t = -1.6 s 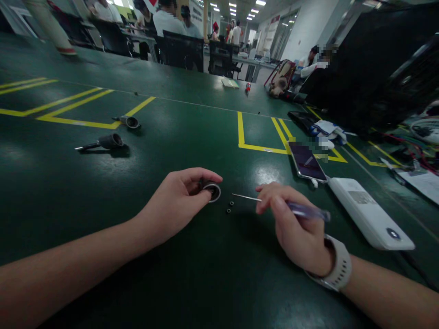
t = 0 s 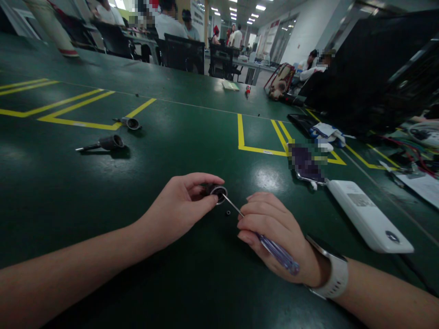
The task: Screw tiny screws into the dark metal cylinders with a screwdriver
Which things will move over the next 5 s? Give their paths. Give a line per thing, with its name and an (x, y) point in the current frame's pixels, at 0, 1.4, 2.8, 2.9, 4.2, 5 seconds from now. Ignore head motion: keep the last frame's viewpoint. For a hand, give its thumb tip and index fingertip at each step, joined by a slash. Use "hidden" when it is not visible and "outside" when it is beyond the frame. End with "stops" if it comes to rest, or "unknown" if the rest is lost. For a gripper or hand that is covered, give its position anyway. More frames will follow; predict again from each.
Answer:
purple-handled screwdriver: (263, 239) (266, 198) (264, 216) (256, 237) (260, 255) (243, 202)
dark metal cylinder with shaft: (216, 194) (215, 188) (216, 186) (216, 186) (217, 200) (230, 203)
left hand: (224, 199)/(227, 184) (222, 192)/(218, 176) (221, 189)/(220, 176) (221, 189)/(220, 175) (224, 199)/(229, 189) (226, 195)/(226, 175)
right hand: (241, 236)/(237, 234) (257, 189)/(257, 205) (246, 216)/(248, 228) (240, 235)/(240, 241) (233, 247)/(235, 242) (232, 208)/(227, 207)

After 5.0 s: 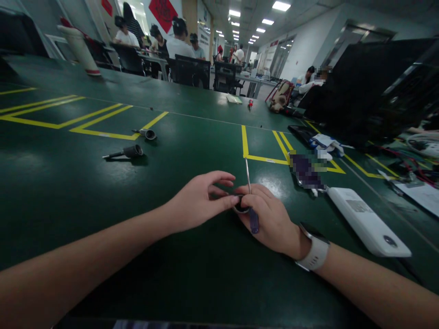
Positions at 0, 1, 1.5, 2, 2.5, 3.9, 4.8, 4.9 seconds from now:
purple-handled screwdriver: (251, 203) (259, 150) (263, 155) (273, 187) (268, 202) (271, 226) (269, 214) (267, 214)
dark metal cylinder with shaft: (241, 203) (261, 149) stops
dark metal cylinder with shaft: (131, 152) (138, 150) (189, 182) (231, 208) (212, 183) (226, 197) (215, 185) (215, 184)
left hand: (236, 197)/(235, 179) (162, 154)/(146, 155) (195, 184)/(190, 185) (243, 215)/(233, 209) (219, 193)/(222, 181) (231, 202)/(235, 187) (222, 189)/(221, 174) (222, 188)/(221, 175)
right hand: (241, 209)/(237, 208) (257, 153)/(256, 144) (256, 158)/(254, 153) (264, 177)/(260, 187) (257, 188)/(259, 209) (252, 219)/(250, 232) (257, 200)/(252, 222) (254, 201)/(250, 222)

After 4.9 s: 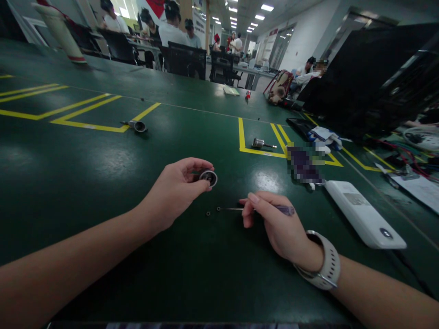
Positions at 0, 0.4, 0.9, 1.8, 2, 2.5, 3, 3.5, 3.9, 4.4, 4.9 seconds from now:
purple-handled screwdriver: (262, 209) (265, 220) (260, 230) (254, 231) (258, 228) (247, 218) (251, 228) (261, 226) (265, 223) (264, 220) (268, 217)
dark metal cylinder with shaft: (207, 178) (208, 177) (212, 184) (216, 192) (214, 191) (206, 173) (209, 178) (217, 186) (212, 181) (215, 183) (226, 205)
tiny ring-shaped screw: (219, 208) (226, 214) hidden hidden hidden hidden hidden hidden hidden hidden hidden
tiny ring-shaped screw: (209, 214) (209, 214) (209, 214) (209, 214) (209, 214) (209, 214) (215, 206) (221, 187) (223, 215) stops
left hand: (214, 182)/(214, 169) (215, 183)/(216, 169) (220, 187)/(222, 173) (221, 191)/(228, 183) (219, 188)/(225, 180) (214, 177)/(214, 166) (217, 181)/(216, 169) (224, 189)/(221, 174) (218, 182)/(215, 170) (221, 186)/(220, 175) (227, 207)/(232, 193)
right hand: (249, 195)/(244, 218) (242, 207)/(246, 234) (246, 225)/(239, 232) (236, 227)/(232, 231) (242, 226)/(236, 232) (234, 209)/(232, 230) (237, 221)/(236, 241) (247, 222)/(238, 231) (246, 210)/(250, 238) (246, 206)/(250, 233) (246, 203)/(250, 228)

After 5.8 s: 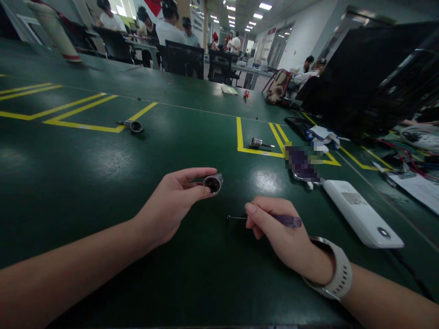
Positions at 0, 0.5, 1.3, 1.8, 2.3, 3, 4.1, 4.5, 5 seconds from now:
purple-handled screwdriver: (268, 219) (259, 232) (254, 237) (252, 243) (250, 241) (252, 209) (223, 147) (224, 167) (228, 162)
dark metal cylinder with shaft: (213, 184) (219, 188) (217, 195) (217, 195) (217, 194) (212, 186) (195, 144) (198, 149) (202, 158)
tiny ring-shaped screw: (228, 218) (220, 193) hidden hidden hidden hidden hidden hidden hidden
left hand: (219, 187)/(218, 172) (225, 194)/(222, 179) (223, 194)/(222, 185) (223, 194)/(222, 187) (222, 192)/(222, 184) (218, 184)/(218, 177) (211, 150)/(205, 145) (211, 154)/(203, 154) (211, 162)/(205, 162)
right hand: (244, 206)/(250, 233) (246, 228)/(239, 238) (236, 229)/(233, 239) (233, 232)/(230, 242) (233, 230)/(230, 240) (233, 218)/(233, 211) (235, 149)/(222, 148) (216, 168)/(212, 166) (228, 160)/(225, 165)

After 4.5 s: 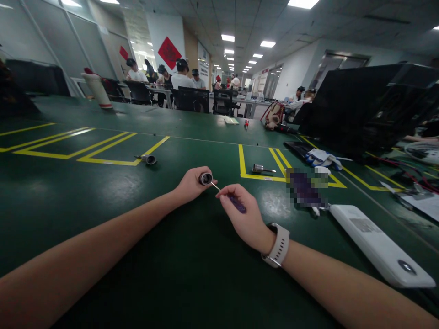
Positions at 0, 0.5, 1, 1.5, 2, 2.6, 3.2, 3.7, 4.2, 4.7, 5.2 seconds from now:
purple-handled screwdriver: (228, 196) (232, 192) (232, 196) (232, 193) (231, 191) (231, 191) (232, 193) (233, 193) (237, 196) (239, 198) (241, 199)
dark metal cylinder with shaft: (205, 179) (209, 187) (209, 186) (210, 187) stops
left hand: (217, 183)/(209, 183) (217, 190)/(212, 190) (214, 188)/(210, 189) (213, 189)/(211, 190) (217, 189)/(211, 190) (215, 191)/(211, 191) (210, 190)/(211, 193) (212, 190)/(211, 192) (213, 190)/(211, 192) (214, 190)/(211, 191) (221, 194)/(213, 192)
right hand: (222, 198)/(218, 197) (232, 189)/(230, 194) (228, 193)/(225, 198) (230, 192)/(227, 197) (235, 188)/(234, 191) (235, 189)/(233, 193) (235, 190)/(233, 194) (238, 189)/(236, 193) (243, 190)/(241, 196) (240, 193)/(239, 200) (238, 195)/(237, 204)

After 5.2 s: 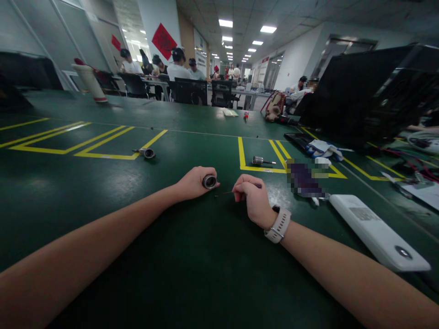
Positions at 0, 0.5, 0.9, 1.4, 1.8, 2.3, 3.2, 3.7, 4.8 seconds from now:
purple-handled screwdriver: (240, 190) (240, 189) (233, 187) (233, 190) (236, 190) (234, 184) (235, 190) (234, 184) (236, 190)
left hand: (220, 186)/(212, 184) (219, 184)/(211, 183) (218, 184)/(212, 183) (218, 188)/(213, 185) (217, 185)/(212, 185) (215, 183)/(210, 184) (209, 182)/(211, 185) stops
right hand: (237, 186)/(236, 194) (237, 186)/(236, 193) (226, 184)/(224, 190) (227, 189)/(226, 196) (231, 187)/(229, 196) (234, 183)/(232, 187) (230, 186)/(228, 193) (236, 181)/(233, 185) (229, 187)/(227, 195)

